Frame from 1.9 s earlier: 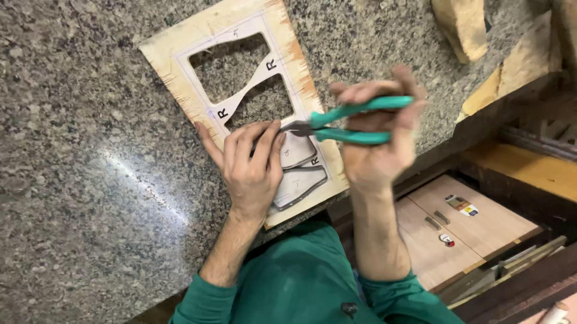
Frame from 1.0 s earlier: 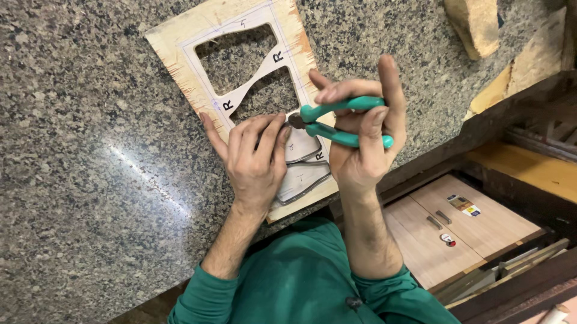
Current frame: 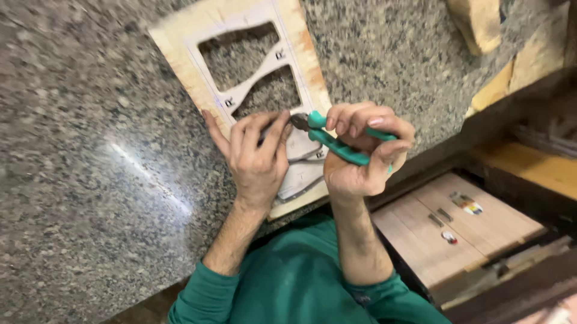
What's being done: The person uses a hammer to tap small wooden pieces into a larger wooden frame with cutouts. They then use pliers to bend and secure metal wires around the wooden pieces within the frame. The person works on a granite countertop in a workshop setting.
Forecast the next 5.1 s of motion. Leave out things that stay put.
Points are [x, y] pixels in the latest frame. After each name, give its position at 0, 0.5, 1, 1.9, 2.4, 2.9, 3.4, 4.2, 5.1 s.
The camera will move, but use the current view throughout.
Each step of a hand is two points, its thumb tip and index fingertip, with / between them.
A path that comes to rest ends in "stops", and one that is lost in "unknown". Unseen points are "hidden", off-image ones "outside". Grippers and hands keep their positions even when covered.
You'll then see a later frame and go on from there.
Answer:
plywood frame with cutouts and metal-rimmed inserts: [265, 104] [265, 104] [267, 106] [248, 147] [278, 164] [293, 157] [288, 160] stops
green-handled pliers: [341, 139] [390, 140] [399, 175] [446, 197] [428, 186] [331, 174] [301, 167] [296, 162] [280, 165]
left hand: [287, 128]/[287, 116] [287, 129]/[281, 112] [288, 131]/[279, 107] [239, 134]/[218, 109] [250, 163]/[233, 147] [273, 172]/[254, 158] [275, 161]/[258, 155] stops
right hand: [405, 145]/[380, 117] [477, 155]/[492, 107] [453, 181]/[449, 141] [501, 194]/[481, 160] [484, 174]/[456, 145] [371, 185]/[345, 156] [353, 174]/[329, 143] [345, 164]/[322, 136] [308, 129]/[301, 150]

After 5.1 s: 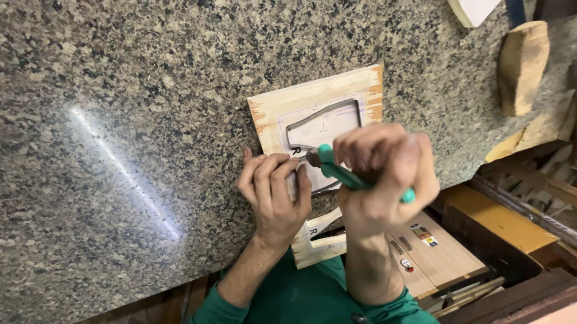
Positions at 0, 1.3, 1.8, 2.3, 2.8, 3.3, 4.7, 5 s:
plywood frame with cutouts and metal-rimmed inserts: [325, 170] [325, 173] [323, 174] [333, 169] [336, 167] [334, 166] stops
green-handled pliers: [354, 174] [385, 195] [421, 212] [437, 202] [437, 198] [436, 199] [420, 194] [414, 171]
left hand: [303, 166]/[296, 161] [301, 169]/[296, 161] [301, 170]/[297, 163] [298, 172]/[287, 161] [288, 168]/[284, 159] [289, 167]/[284, 159] [305, 162]/[301, 150] [303, 166]/[306, 156]
right hand: [408, 141]/[379, 162] [451, 211]/[411, 173] [511, 237]/[478, 203] [509, 228]/[467, 199] [502, 216]/[463, 194] [504, 218]/[463, 195] [480, 212]/[441, 190] [477, 201]/[439, 183]

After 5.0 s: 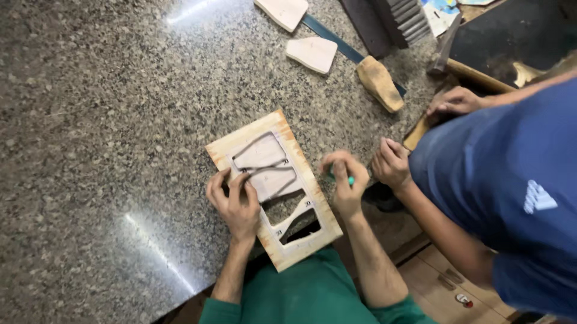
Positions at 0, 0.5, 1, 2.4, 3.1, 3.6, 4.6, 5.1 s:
plywood frame with cutouts and metal-rimmed inserts: [274, 187] [276, 188] [276, 188] [275, 199] [258, 198] stops
green-handled pliers: [341, 174] [350, 155] [346, 154] [326, 156] stops
left hand: [247, 185]/[245, 176] [247, 186]/[243, 176] [247, 184]/[235, 174] [264, 220]/[249, 209] [229, 203]/[222, 185] [232, 203]/[225, 185] [234, 208]/[217, 192] [233, 208]/[215, 193]
right hand: [340, 160]/[326, 163] [371, 130]/[365, 123] [344, 158]/[355, 137] [316, 159]/[312, 151] [293, 204]/[294, 194] [290, 210]/[290, 200] [302, 186]/[299, 178] [247, 196]/[245, 170]

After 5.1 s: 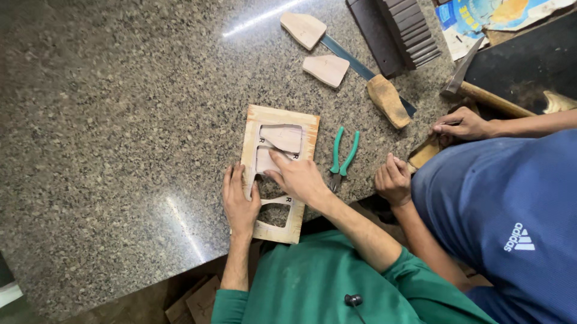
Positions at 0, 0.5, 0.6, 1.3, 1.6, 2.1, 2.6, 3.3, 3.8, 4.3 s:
plywood frame with cutouts and metal-rimmed inserts: [278, 175] [273, 164] [276, 158] [295, 157] [293, 158] [295, 158] [299, 151] [302, 154] [305, 152] [306, 150]
left hand: [254, 184]/[241, 166] [249, 178]/[242, 161] [249, 176]/[242, 158] [255, 168]/[250, 141] [256, 168]/[251, 140] [256, 171]/[252, 140] [257, 172]/[254, 142] [258, 175]/[255, 147] [261, 173]/[259, 148] [262, 170]/[259, 147]
right hand: [268, 173]/[271, 150] [292, 165]/[297, 146] [310, 156]/[320, 138] [337, 167]/[343, 153] [334, 172]/[335, 162] [337, 173]/[333, 168] [342, 170]/[347, 168] [286, 183]/[283, 155] [289, 188]/[282, 162] [261, 200]/[278, 179]

